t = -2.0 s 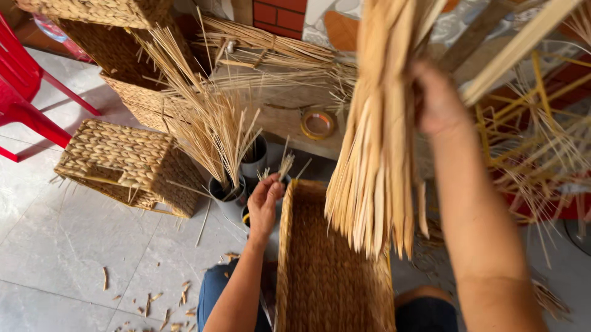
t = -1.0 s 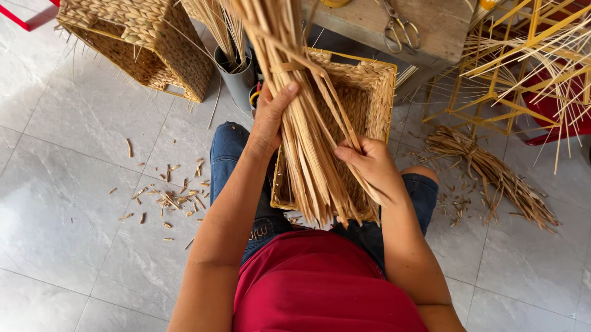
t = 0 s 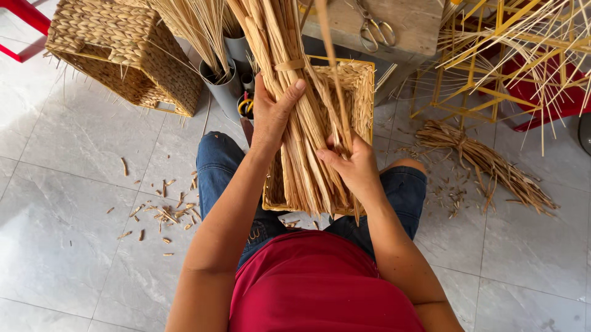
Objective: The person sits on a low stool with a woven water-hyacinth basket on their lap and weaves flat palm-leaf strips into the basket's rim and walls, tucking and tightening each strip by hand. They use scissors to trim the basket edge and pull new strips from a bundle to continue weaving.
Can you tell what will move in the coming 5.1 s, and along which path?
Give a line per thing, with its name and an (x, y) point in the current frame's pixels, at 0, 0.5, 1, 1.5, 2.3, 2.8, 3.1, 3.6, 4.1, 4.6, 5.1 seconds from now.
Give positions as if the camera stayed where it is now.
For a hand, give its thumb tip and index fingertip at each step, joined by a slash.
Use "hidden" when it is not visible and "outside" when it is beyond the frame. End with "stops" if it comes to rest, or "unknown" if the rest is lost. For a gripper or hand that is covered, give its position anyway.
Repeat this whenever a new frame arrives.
large tied bundle of dried strips: (290, 74) (293, 76) (297, 80) (298, 83) (303, 93) (298, 73) (259, 43) outside outside outside hidden
handful of loose dried strips: (342, 115) (356, 131) (347, 134) (342, 135) (345, 147) (363, 164) (457, 199) (427, 160) (424, 158) (393, 98) (320, 123)
left hand: (299, 84)/(282, 66) (296, 83)/(284, 68) (299, 86)/(289, 73) (302, 89)/(289, 76) (320, 119)/(287, 75) (314, 84)/(296, 66) (278, 46)/(259, 34) outside (314, 18)/(320, 21) (399, 125)/(401, 100) (326, 134)/(308, 109)
right hand: (321, 151)/(329, 144) (354, 150)/(347, 147) (337, 156)/(336, 155) (327, 165)/(328, 162) (336, 163)/(321, 159) (362, 190)/(346, 190) (459, 240)/(435, 233) (404, 195)/(393, 189) (409, 196)/(396, 191) (357, 165)/(345, 176) (304, 155)/(303, 158)

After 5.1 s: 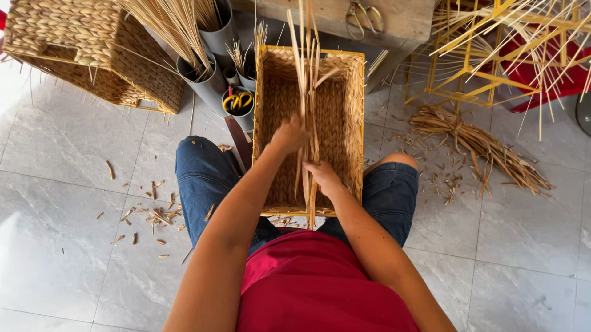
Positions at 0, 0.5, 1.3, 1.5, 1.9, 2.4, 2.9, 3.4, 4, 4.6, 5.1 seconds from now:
woven basket with unfinished yellow rim: (309, 131) (309, 131) (309, 131) (309, 131) (308, 127) (320, 158) (321, 158) (319, 166) (319, 166) (320, 162) (315, 170)
handful of loose dried strips: (307, 120) (299, 120) (296, 113) (293, 122) stops
single flat weaving strip: hidden (334, 137) (389, 148) (393, 155) (367, 135) (423, 161) (455, 203) (348, 240) (348, 274) (357, 257) (349, 260)
left hand: (317, 128)/(297, 102) (297, 157)/(286, 141) (303, 169)/(309, 153) (310, 168)/(307, 155) (256, 138)/(251, 105) (247, 151)/(246, 112) (252, 123)/(237, 102) (340, 231)/(355, 224) (343, 266)/(347, 253) (270, 182)/(272, 184) (280, 180)/(276, 177)
right hand: (294, 152)/(294, 153) (324, 139)/(313, 145) (393, 172)/(381, 167) (382, 184)/(383, 177) (361, 165)/(362, 150) (391, 185)/(395, 161) (427, 256)/(407, 230) (371, 283)/(350, 280) (339, 244)/(340, 238) (347, 217)/(347, 215) (338, 230)/(336, 232)

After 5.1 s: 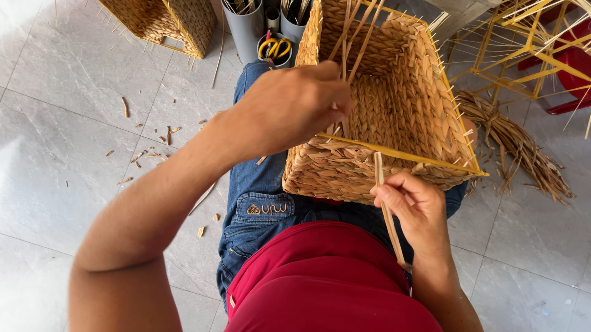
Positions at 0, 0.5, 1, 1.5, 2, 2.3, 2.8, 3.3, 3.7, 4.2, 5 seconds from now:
woven basket with unfinished yellow rim: (383, 106) (380, 101) (374, 103) (373, 102) (378, 103) (376, 104) (374, 97) (374, 97) (377, 100) (376, 99) (379, 103)
single flat weaving strip: (389, 219) (367, 215) (362, 216) (360, 214) (367, 212) (364, 213) (358, 210) (349, 205) (354, 204) (366, 193) (373, 198)
left hand: (340, 113)/(335, 110) (322, 145)/(321, 133) (318, 155)/(324, 135) (317, 153)/(323, 136) (322, 148)/(322, 138) (318, 152)/(321, 136) (315, 132)/(330, 119) (332, 119)/(321, 110) (307, 133)/(310, 128) (308, 139)/(310, 134) (310, 133)/(310, 133)
right hand: (381, 187)/(377, 190) (356, 187)/(352, 200) (350, 186)/(345, 198) (347, 184)/(343, 195) (354, 183)/(351, 198) (349, 181)/(348, 195) (342, 166)/(337, 176) (349, 136)/(350, 126) (332, 129)/(333, 127) (325, 136)/(328, 138) (354, 136)/(352, 122)

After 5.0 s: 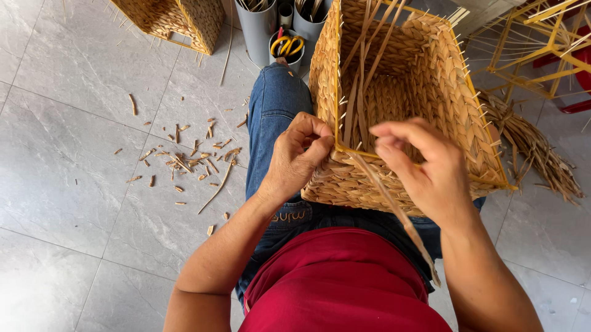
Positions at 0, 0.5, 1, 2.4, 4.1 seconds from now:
single flat weaving strip: (395, 208) (408, 213) (408, 213) (307, 210) (407, 75)
left hand: (328, 139)/(328, 139) (314, 122)/(316, 99) (324, 142)/(325, 102) (326, 150)/(330, 144) (334, 149)/(332, 141)
right hand: (378, 147)/(376, 132) (519, 163)/(528, 140) (466, 172)/(477, 137) (273, 273)/(283, 265) (465, 7)/(454, 18)

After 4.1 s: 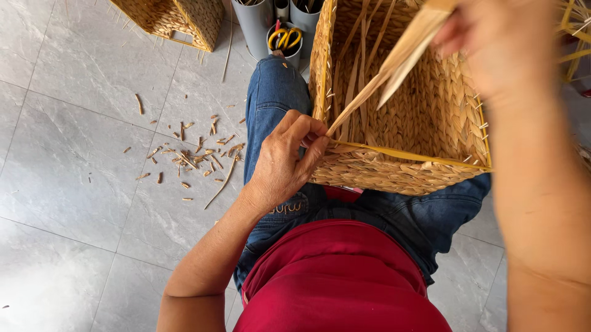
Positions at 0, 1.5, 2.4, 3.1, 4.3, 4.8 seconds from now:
single flat weaving strip: (397, 57) (355, 65) (352, 67) (340, 230) (376, 237) (387, 234)
left hand: (326, 138)/(323, 130) (324, 148)/(322, 130) (327, 134)/(323, 131) (327, 136)/(322, 133) (325, 143)/(333, 132) (332, 144)/(349, 135)
right hand: outside (346, 64)/(338, 76) (328, 156)/(333, 148) outside (433, 299)/(445, 322) unknown

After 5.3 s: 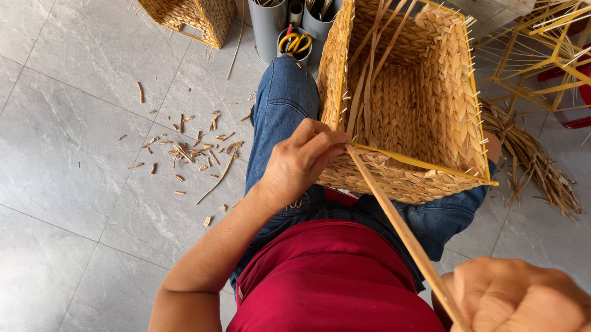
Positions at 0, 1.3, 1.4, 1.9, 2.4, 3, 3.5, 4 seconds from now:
single flat weaving strip: (403, 231) hidden hidden (379, 78) (372, 76) (365, 83) (353, 101) (365, 236)
left hand: (341, 152)/(343, 137) (341, 138)/(341, 135) (342, 137)/(342, 136) (344, 148)/(337, 138) (342, 150)/(335, 133) (338, 143)/(334, 135) (339, 132)/(331, 133) (342, 132)/(332, 133)

